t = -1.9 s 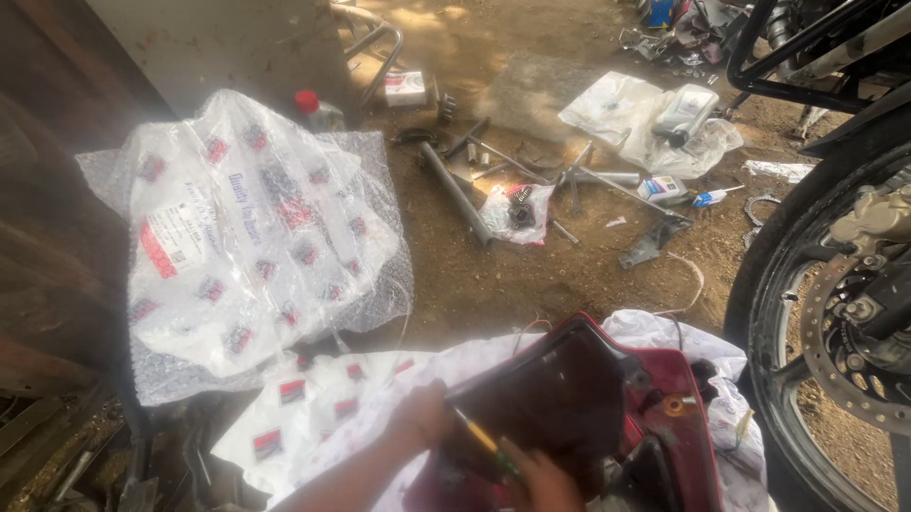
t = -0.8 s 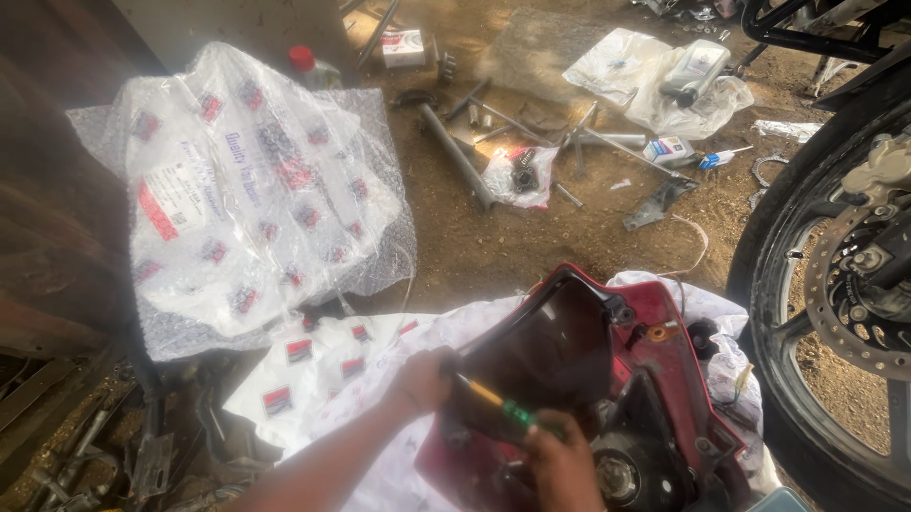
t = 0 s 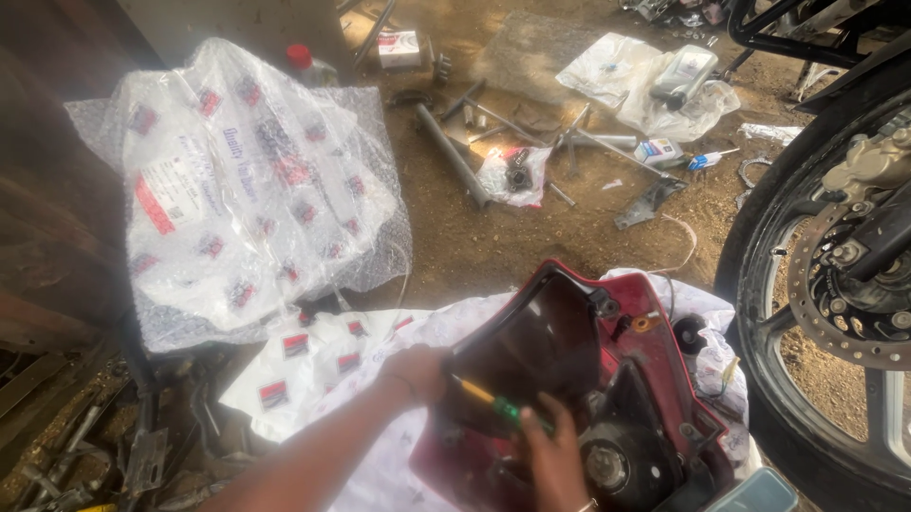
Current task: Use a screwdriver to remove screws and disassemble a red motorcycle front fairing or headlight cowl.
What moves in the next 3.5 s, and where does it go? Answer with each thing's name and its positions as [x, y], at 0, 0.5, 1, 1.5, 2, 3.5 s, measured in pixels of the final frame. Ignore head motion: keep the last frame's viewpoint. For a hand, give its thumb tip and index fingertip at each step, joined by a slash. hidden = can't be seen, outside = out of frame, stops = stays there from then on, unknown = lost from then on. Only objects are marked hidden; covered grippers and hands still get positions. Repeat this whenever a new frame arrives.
green and yellow screwdriver: [497, 404] [497, 407] [505, 394] [560, 374] [558, 378] [515, 391]
left hand: [440, 375]/[445, 370] [441, 380]/[444, 372] [459, 373]/[457, 373] [428, 330]/[420, 327] [393, 362]/[399, 351] [483, 347]/[485, 340]
right hand: [526, 407]/[537, 399] [527, 423]/[524, 419] [538, 418]/[537, 406] [591, 394]/[597, 383] [590, 394]/[596, 381] [518, 400]/[520, 387]

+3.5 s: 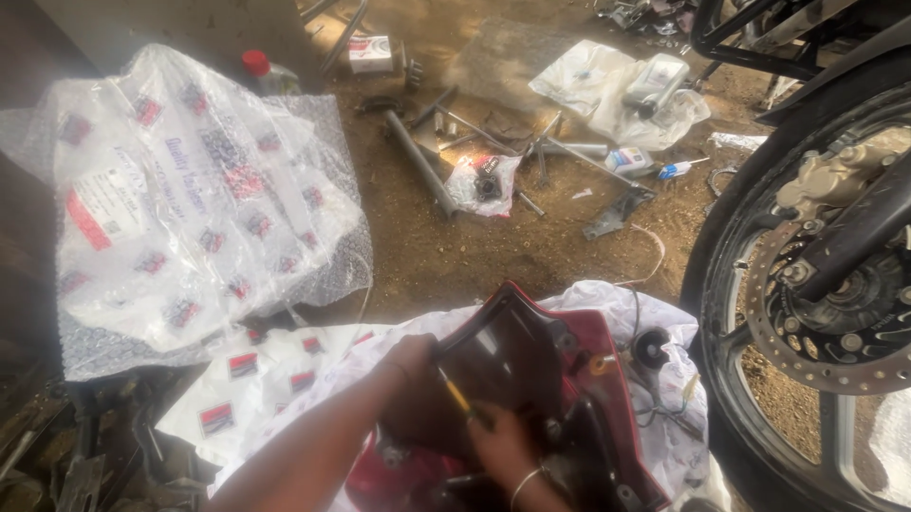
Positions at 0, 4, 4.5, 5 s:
red motorcycle headlight cowl: [520, 415] hidden hidden [523, 366]

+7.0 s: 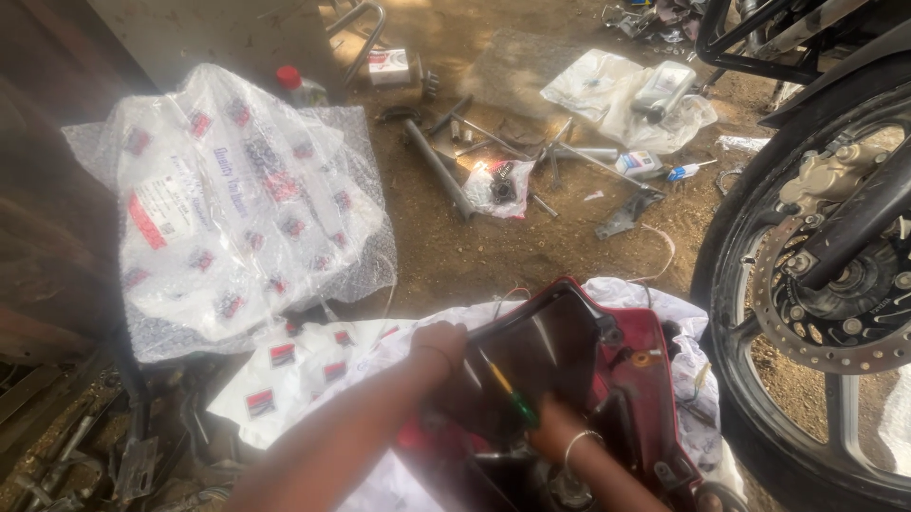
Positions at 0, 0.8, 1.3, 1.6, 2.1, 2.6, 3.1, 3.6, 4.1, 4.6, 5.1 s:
green and yellow screwdriver: [514, 397] [509, 401] [506, 402] [508, 390] [510, 379] stops
left hand: [458, 345]/[458, 336] [458, 359]/[465, 344] [475, 353]/[468, 353] [481, 354]/[481, 349] [482, 348]/[478, 346] [484, 349]/[477, 348] [477, 363]/[477, 357] [484, 352]/[482, 353] [485, 352]/[484, 353] stops
right hand: [530, 433]/[541, 414] [528, 437]/[533, 438] [522, 443]/[532, 427] [529, 424]/[533, 417] [529, 410]/[535, 403] stops

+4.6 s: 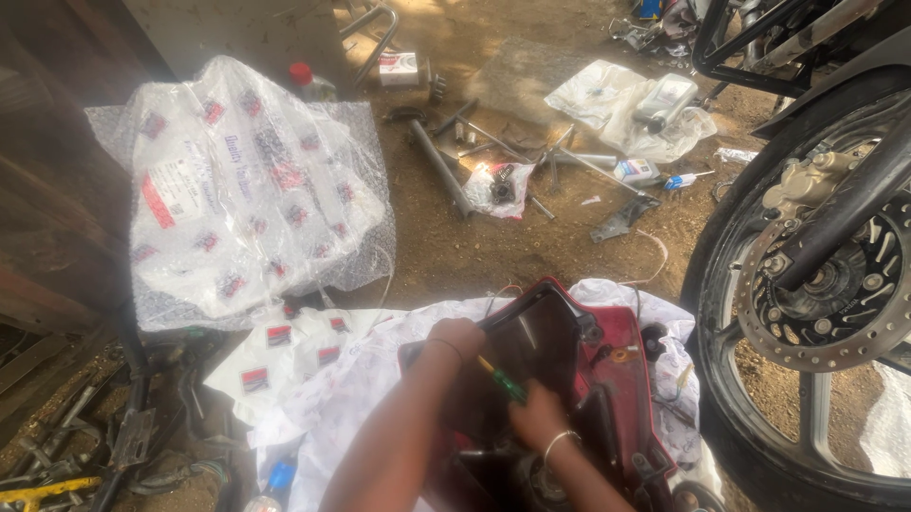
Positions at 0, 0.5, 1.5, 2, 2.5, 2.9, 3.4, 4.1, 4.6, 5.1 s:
green and yellow screwdriver: [495, 373] [498, 373] [502, 369] [542, 357] [535, 374] stops
left hand: [474, 348]/[473, 347] [472, 349]/[470, 349] [355, 370]/[354, 376] [490, 355]/[484, 322] [511, 332]/[510, 306] [505, 326]/[500, 313] stops
right hand: [514, 402]/[522, 391] [517, 402]/[523, 392] [516, 398]/[518, 394] [542, 370]/[557, 381] [539, 388]/[544, 387] [537, 380]/[539, 381] [538, 380]/[534, 386] [540, 370]/[530, 358] [526, 379]/[525, 348] [542, 365]/[530, 352]

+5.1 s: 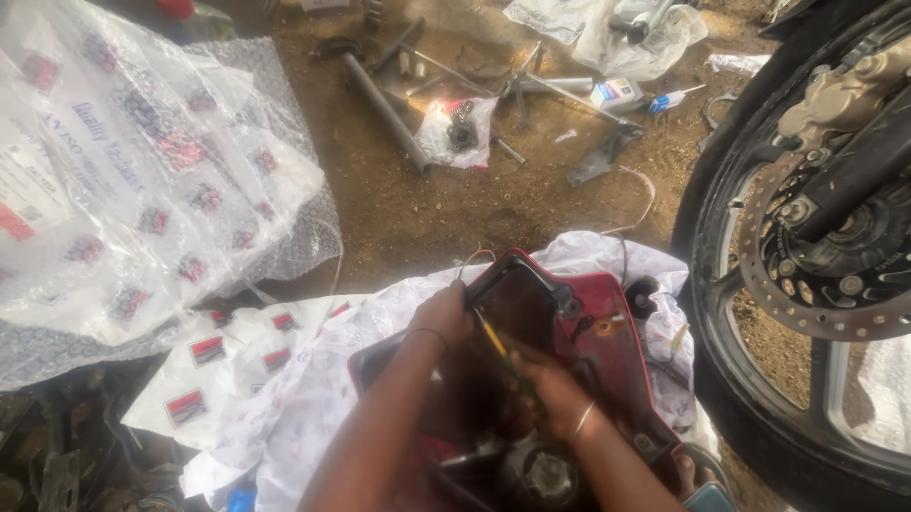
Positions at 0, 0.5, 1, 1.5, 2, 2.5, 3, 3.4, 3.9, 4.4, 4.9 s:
green and yellow screwdriver: [507, 357] [499, 341] [504, 354] [506, 354] [506, 357] [506, 353] [510, 350] [510, 353] [513, 355] [517, 373] [518, 363]
left hand: [465, 309]/[461, 299] [462, 306]/[459, 294] [466, 300]/[465, 292] [466, 300]/[468, 291] [473, 308]/[463, 286] [506, 327]/[490, 335] [498, 324]/[494, 312] [499, 308]/[498, 319] [487, 305]/[488, 298] [483, 294]/[494, 302] [485, 285]/[486, 293]
right hand: [516, 355]/[501, 338] [510, 367]/[497, 331] [515, 355]/[498, 343] [517, 365]/[507, 354] [509, 377]/[513, 350] [511, 367]/[515, 342] [525, 392]/[526, 374] [516, 389]/[532, 369] [525, 405]/[535, 387] [517, 401]/[533, 367] [523, 403]/[532, 388]

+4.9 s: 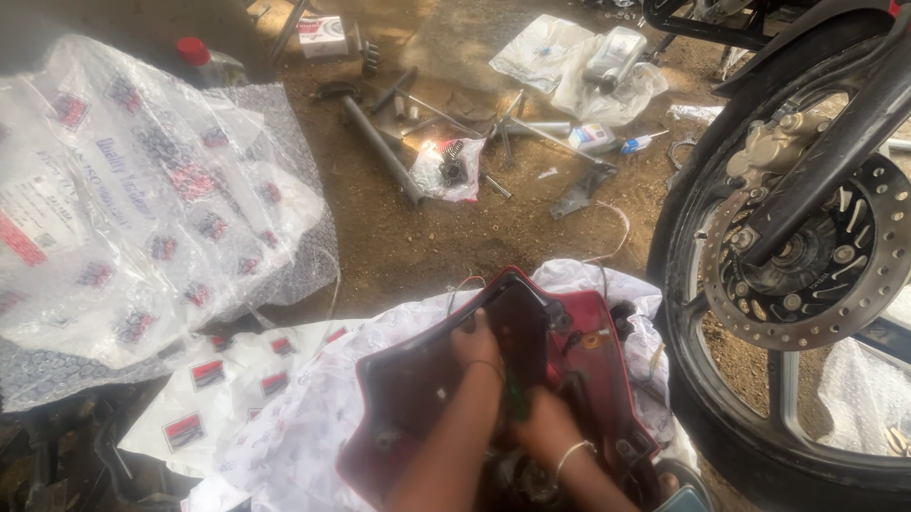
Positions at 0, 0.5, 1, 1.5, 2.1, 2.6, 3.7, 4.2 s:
green and yellow screwdriver: [510, 384] [507, 375] [513, 366] [494, 384] [495, 370] [468, 380] [474, 381] [482, 375]
red motorcycle headlight cowl: [504, 408] [504, 408] [504, 408] [511, 429] [498, 422] [503, 410] [498, 399] [502, 400]
left hand: [477, 310]/[479, 317] [471, 321]/[481, 330] [308, 386]/[308, 389] [377, 331]/[371, 323] [416, 368]/[386, 326] [446, 337]/[428, 320] [436, 315]/[443, 313] [453, 321]/[450, 319]
right hand: [514, 423]/[523, 408] [515, 412]/[529, 400] [525, 400]/[536, 393] [525, 419]/[532, 394] [526, 408]/[521, 383] [481, 395]/[485, 389] [477, 384]/[466, 372] [494, 379]/[492, 363]

